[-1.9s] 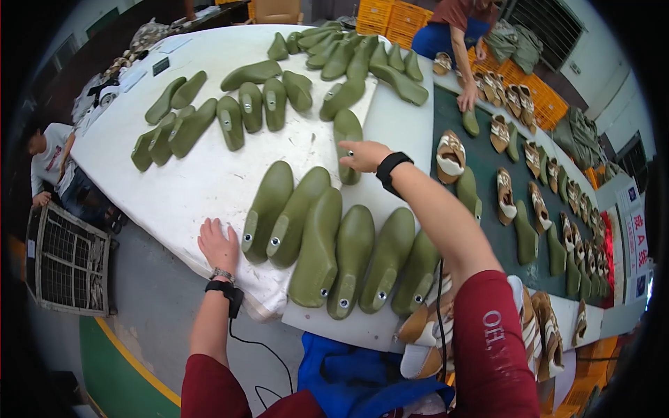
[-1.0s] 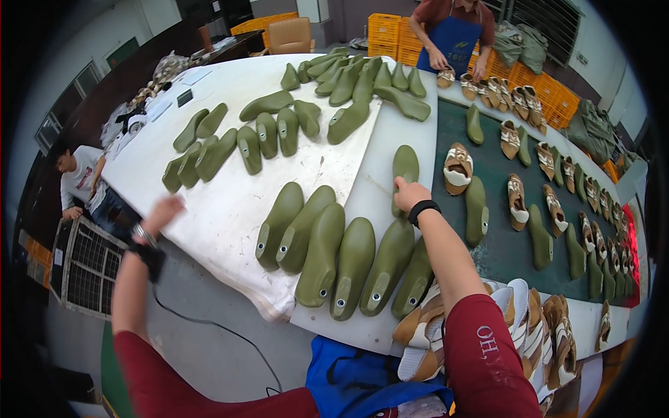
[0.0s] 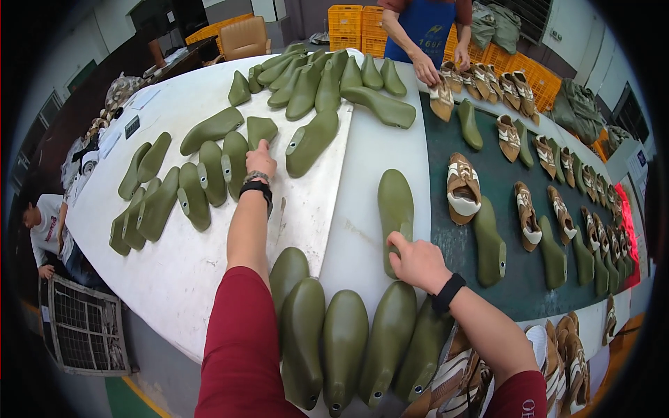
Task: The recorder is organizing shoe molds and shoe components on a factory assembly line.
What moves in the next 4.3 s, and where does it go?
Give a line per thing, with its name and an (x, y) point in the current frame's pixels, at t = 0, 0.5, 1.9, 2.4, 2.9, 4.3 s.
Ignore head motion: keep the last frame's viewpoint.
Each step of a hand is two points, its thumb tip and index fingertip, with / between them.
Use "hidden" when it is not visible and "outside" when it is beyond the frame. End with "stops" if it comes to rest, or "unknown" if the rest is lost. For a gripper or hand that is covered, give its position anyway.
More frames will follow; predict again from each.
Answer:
green plastic shoe last: (396, 219) (393, 214) (391, 211) (396, 214) (412, 212) (414, 212)
green plastic shoe last: (261, 136) (278, 192) (367, 232) stops
green plastic shoe last: (235, 162) (235, 162) (231, 153) (254, 172) (307, 199) (304, 197)
left hand: (266, 162)/(266, 148) (232, 186)/(240, 169) (260, 167)/(252, 148) (249, 181)/(245, 158) (303, 209)/(295, 183) (242, 177)/(231, 164)
right hand: (395, 256)/(395, 245) (395, 249)/(394, 239) (388, 253)/(383, 220) (390, 256)/(388, 232) (395, 247)/(398, 221) (398, 247)/(401, 223)

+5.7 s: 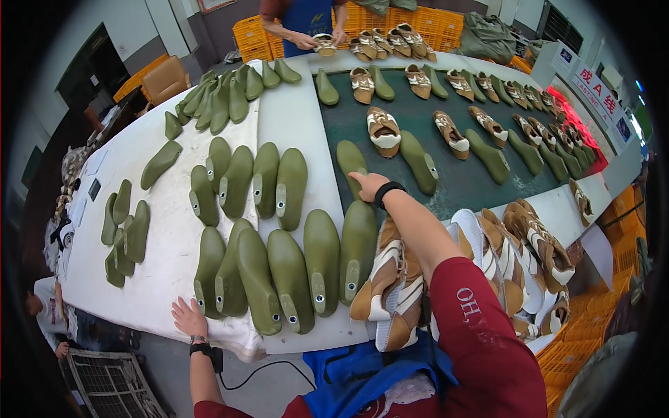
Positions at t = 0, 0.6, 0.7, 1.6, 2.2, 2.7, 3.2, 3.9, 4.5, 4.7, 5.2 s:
green plastic shoe last: (353, 169) (363, 177) (397, 177) stops
brown and white shoe upper: (402, 295) (402, 295) (402, 295) (431, 281) (438, 281) (449, 282) (486, 215) (418, 273) (390, 159) (374, 176) (350, 163)
right hand: (364, 193)/(352, 175) (425, 200)/(402, 182) (475, 219)/(456, 200) (443, 321)/(454, 278) (444, 335)/(458, 289) (472, 316)/(474, 281) (543, 235)/(522, 224) (435, 336)/(437, 320) (399, 177)/(399, 158) (371, 183)/(372, 168) (355, 174)/(358, 167)

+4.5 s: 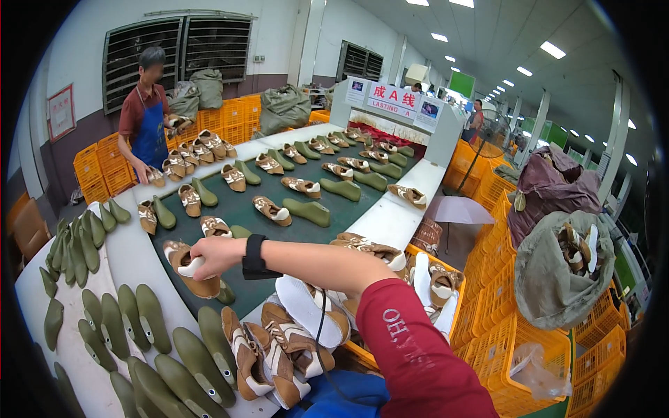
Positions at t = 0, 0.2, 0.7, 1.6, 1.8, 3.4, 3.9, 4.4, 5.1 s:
brown and white shoe upper: (192, 269) (192, 286) (182, 283) (190, 267) stops
brown and white shoe upper: (311, 311) (311, 311) (311, 311) (311, 311) (311, 311) (306, 303) (309, 305) (300, 311) (327, 264)
right hand: (199, 279)/(196, 265) (189, 292)/(188, 281) (189, 290)/(189, 284) (217, 173)/(217, 158) (225, 266)/(219, 263) (312, 332)/(313, 314) (320, 327)/(327, 313) (318, 333)/(323, 313) (378, 301)/(373, 287)

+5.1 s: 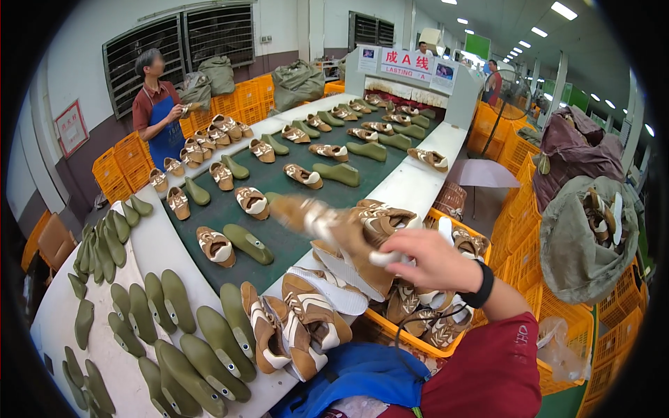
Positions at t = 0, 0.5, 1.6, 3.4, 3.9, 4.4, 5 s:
brown and white shoe upper: (334, 232) (427, 152) hidden hidden hidden hidden hidden
right hand: (389, 269)/(384, 254) (445, 207)/(447, 194) (432, 173)/(431, 169) (282, 372)/(271, 366) (289, 377)/(269, 368) (302, 363)/(282, 337) (320, 366)/(293, 351)

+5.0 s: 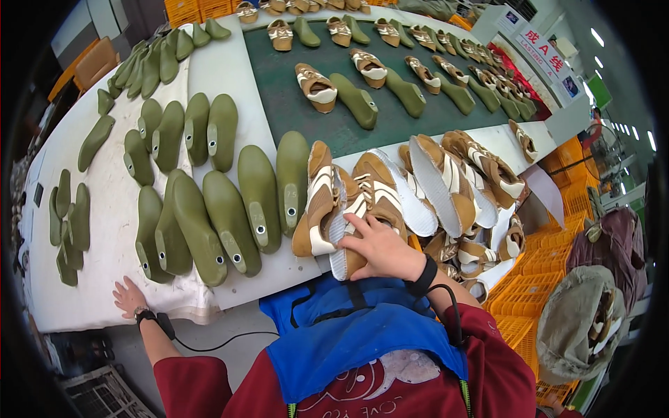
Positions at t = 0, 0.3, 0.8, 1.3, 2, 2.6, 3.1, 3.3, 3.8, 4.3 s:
green plastic shoe last: (222, 132) (222, 132) (221, 133) (270, 105) (275, 112) (407, 86) stops
right hand: (357, 274)/(341, 244) (345, 228)/(323, 201) (210, 168)/(213, 157) (284, 125)/(281, 124) (278, 127)/(281, 111) (590, 391)/(565, 401) unknown

